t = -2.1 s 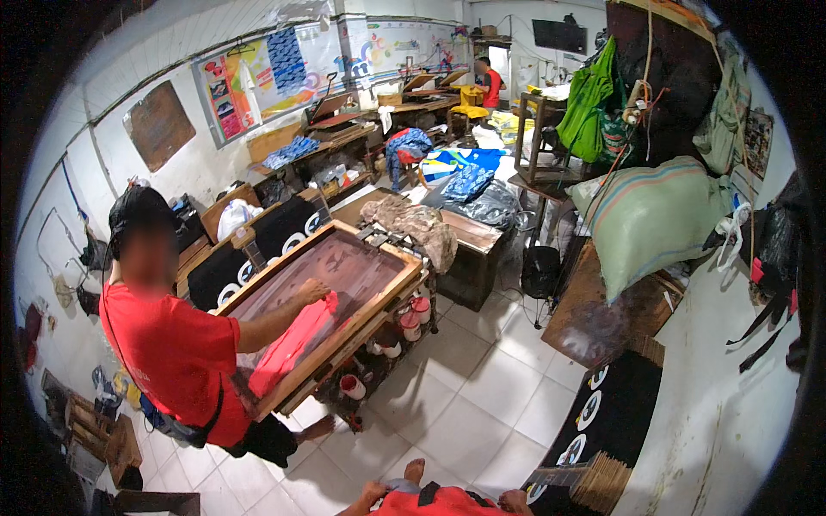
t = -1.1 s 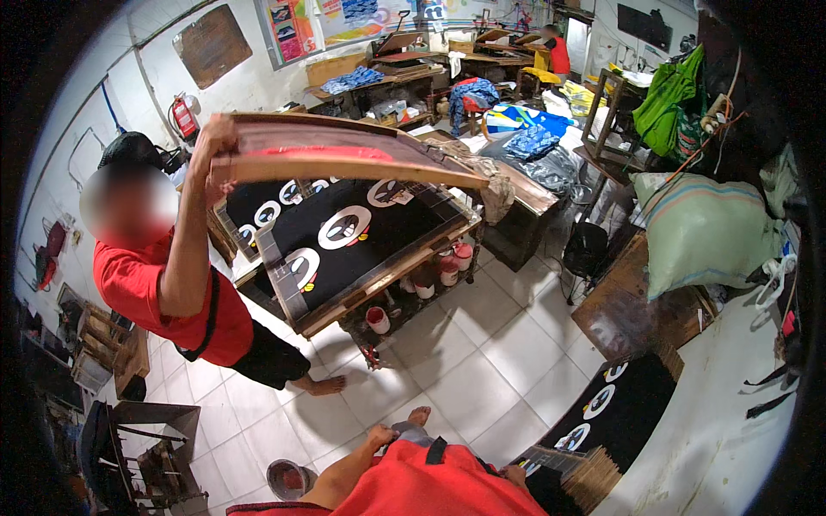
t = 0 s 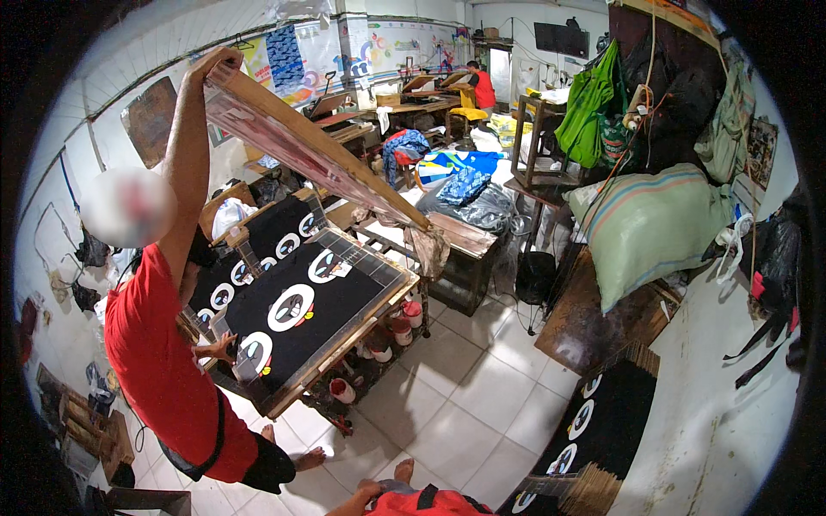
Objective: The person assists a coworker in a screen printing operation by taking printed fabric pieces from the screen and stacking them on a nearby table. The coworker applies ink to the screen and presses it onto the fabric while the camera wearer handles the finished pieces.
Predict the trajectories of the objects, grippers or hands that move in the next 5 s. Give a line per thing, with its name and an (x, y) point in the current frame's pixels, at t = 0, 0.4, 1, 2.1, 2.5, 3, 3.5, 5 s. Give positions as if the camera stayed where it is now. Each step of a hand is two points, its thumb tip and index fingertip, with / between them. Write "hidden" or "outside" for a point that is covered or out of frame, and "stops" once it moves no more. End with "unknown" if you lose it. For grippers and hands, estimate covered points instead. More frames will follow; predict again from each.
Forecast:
board with black cat-print fabric: (294, 307) (294, 307) (294, 307) (297, 308) (294, 302) (347, 346) (480, 381) (507, 432)
left hand: (385, 489)/(378, 491) (385, 507)/(378, 506) (387, 498)/(384, 497) (269, 412)/(270, 415) (252, 407)/(251, 410) (239, 402)/(239, 404) (399, 277)/(388, 267) (492, 405)/(496, 387)
right hand: (498, 511)/(500, 512) (505, 494)/(503, 495) outside/(507, 515) (407, 420)/(408, 419) (336, 330)/(334, 329) (409, 400)/(408, 391) outside/(542, 501) (532, 453)/(542, 451)

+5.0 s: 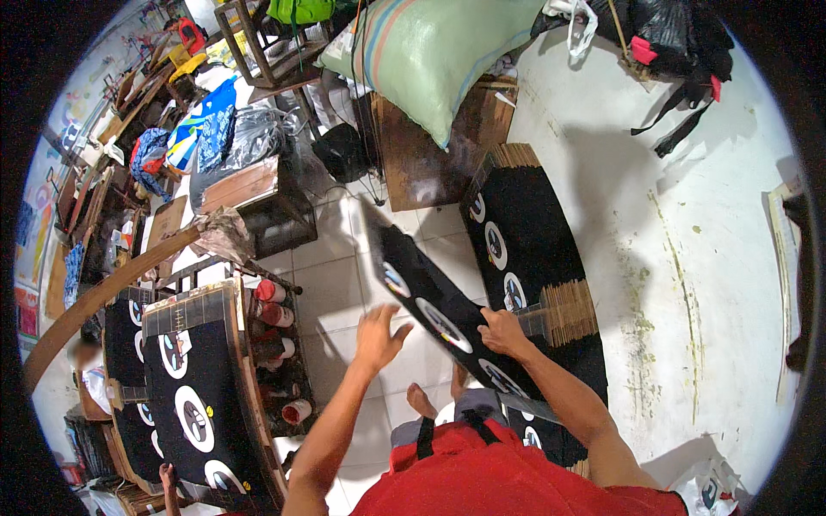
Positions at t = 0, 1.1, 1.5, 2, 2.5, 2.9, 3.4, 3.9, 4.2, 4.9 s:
board with black cat-print fabric: (443, 322) (489, 246) (490, 245) (490, 247) (489, 241) stops
left hand: (411, 330)/(398, 312) (411, 428)/(411, 433) (411, 421)/(409, 426) (405, 423)/(404, 426) (398, 406)/(398, 410) (363, 383)/(364, 386) (369, 436)/(371, 436) (420, 439)/(418, 440) (420, 454)/(415, 452) (424, 454)/(423, 454)
right hand: (483, 329)/(489, 319) (513, 243)/(518, 241) (512, 243)/(518, 240) (512, 244)/(518, 240) (506, 243)/(516, 236) (496, 377)/(502, 374) (498, 391)/(502, 387) (521, 395)/(524, 396) (525, 416)/(527, 414) (503, 374)/(506, 377)

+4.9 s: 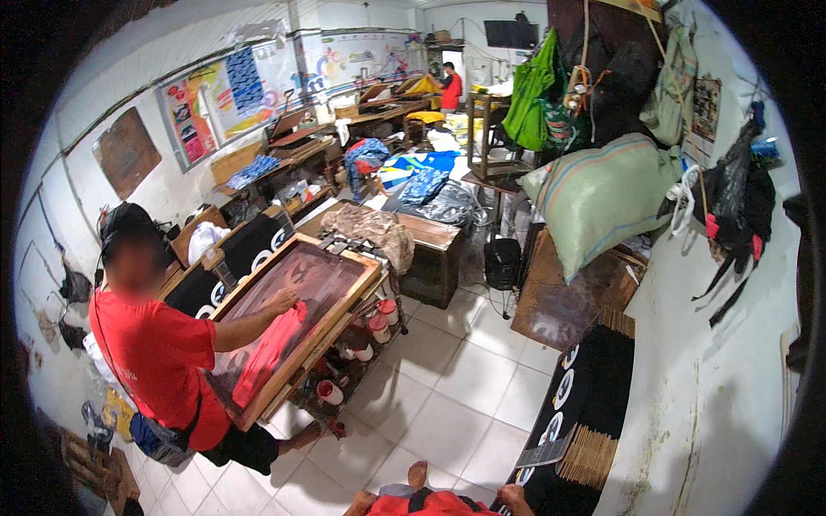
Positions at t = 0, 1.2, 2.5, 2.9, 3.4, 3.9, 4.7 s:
board with black cat-print fabric: hidden hidden hidden hidden (283, 329) (273, 303) (436, 354)
left hand: (381, 498)/(379, 499) (360, 456)/(358, 459) (373, 483)/(371, 484) (336, 467)/(340, 469) (254, 414)/(253, 416) (236, 413)/(236, 413) (359, 240)/(348, 225)
right hand: (498, 489)/(497, 495) (462, 466)/(462, 466) (479, 485)/(480, 487) (475, 485)/(474, 489) (331, 384)/(332, 388) (322, 341)/(321, 337) (484, 501)/(496, 479)

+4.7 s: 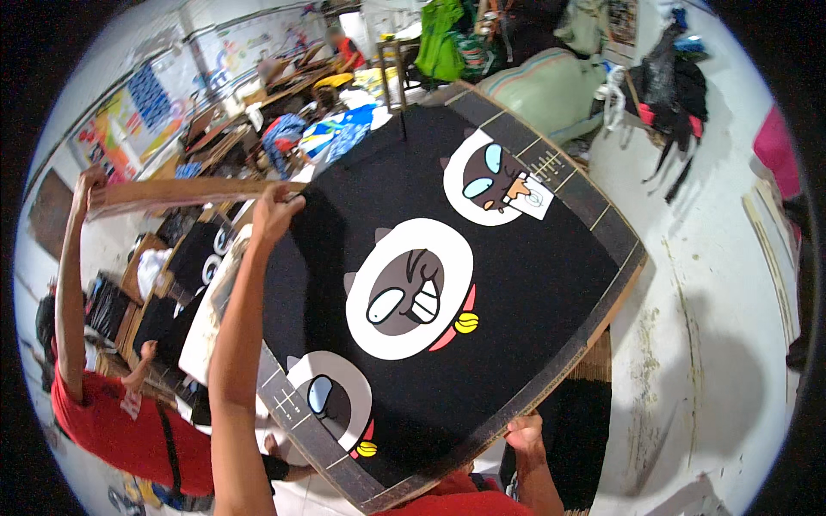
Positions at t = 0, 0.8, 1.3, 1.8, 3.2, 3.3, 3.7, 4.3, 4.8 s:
board with black cat-print fabric: (413, 289) (425, 357) (420, 349) (456, 426) (513, 437) (523, 437) (534, 432) (556, 418) (561, 416)
left hand: (302, 199)/(286, 189) (450, 329)/(418, 302) (442, 385)/(437, 368) (424, 412)/(419, 413) (484, 400)/(491, 403) (495, 400)/(502, 403) (437, 416)/(453, 409) (335, 475)/(333, 466) (360, 480)/(356, 471)
right hand: (510, 425)/(513, 400) (508, 434)/(522, 416) (450, 427)/(455, 418) (441, 467)/(448, 467) (471, 495)/(478, 493) (475, 492)/(482, 491) (495, 485)/(502, 482) (519, 468)/(526, 467) (526, 472)/(530, 473)

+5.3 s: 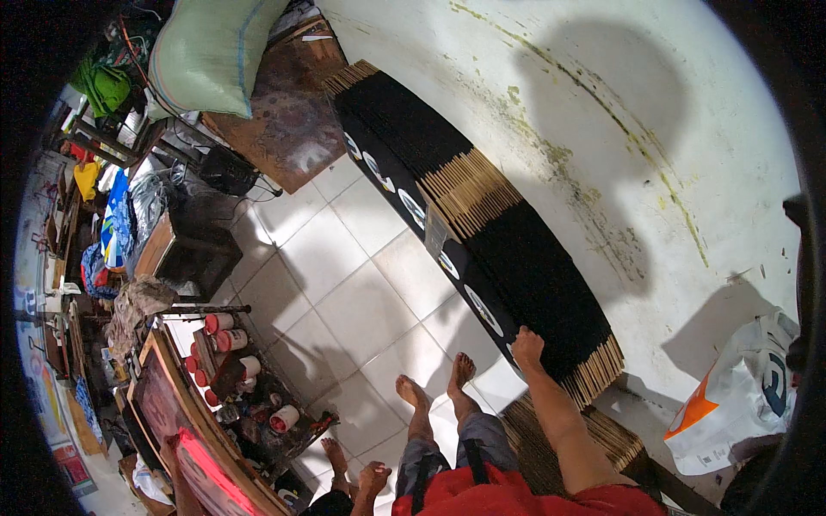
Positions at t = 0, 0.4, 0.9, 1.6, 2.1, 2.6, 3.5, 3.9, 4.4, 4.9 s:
board with black cat-print fabric: (484, 310) (482, 311) (460, 303) stops
left hand: (389, 471)/(382, 466) (386, 477)/(379, 473) (373, 457)/(367, 452) (357, 431)/(353, 431) (410, 427)/(413, 432) (401, 424)/(401, 422) (396, 440)/(398, 439) (346, 446)/(348, 445) (346, 435)/(349, 435) (383, 424)/(385, 423)
right hand: (520, 338)/(523, 334) (522, 335)/(526, 333) (486, 387)/(496, 382) (483, 362)/(490, 358) (443, 268)/(447, 266) (398, 305)/(407, 301) (446, 315)/(449, 312) (380, 342)/(381, 344) (450, 332)/(452, 329) (417, 308)/(417, 311)

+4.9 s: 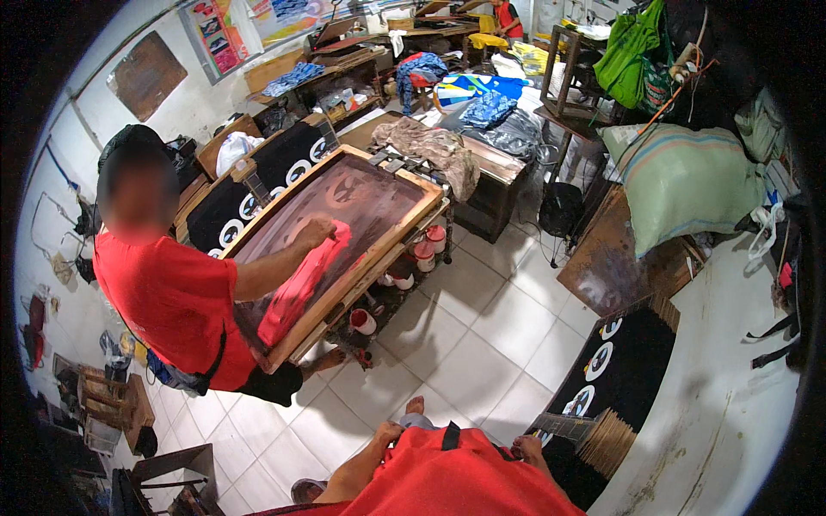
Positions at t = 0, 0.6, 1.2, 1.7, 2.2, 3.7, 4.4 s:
board with black cat-print fabric: hidden hidden hidden hidden hidden (351, 252) (564, 302)
left hand: (405, 433)/(403, 432) (402, 426)/(400, 426) (331, 396)/(334, 397) (357, 391)/(357, 392) (367, 394)/(367, 395) (253, 358)/(252, 358) (489, 139)/(468, 124)
right hand: (517, 440)/(515, 442) (512, 456)/(512, 454) (497, 428)/(499, 433) (473, 416)/(472, 416) (487, 436)/(487, 439) (410, 318)/(410, 310) (554, 470)/(565, 445)

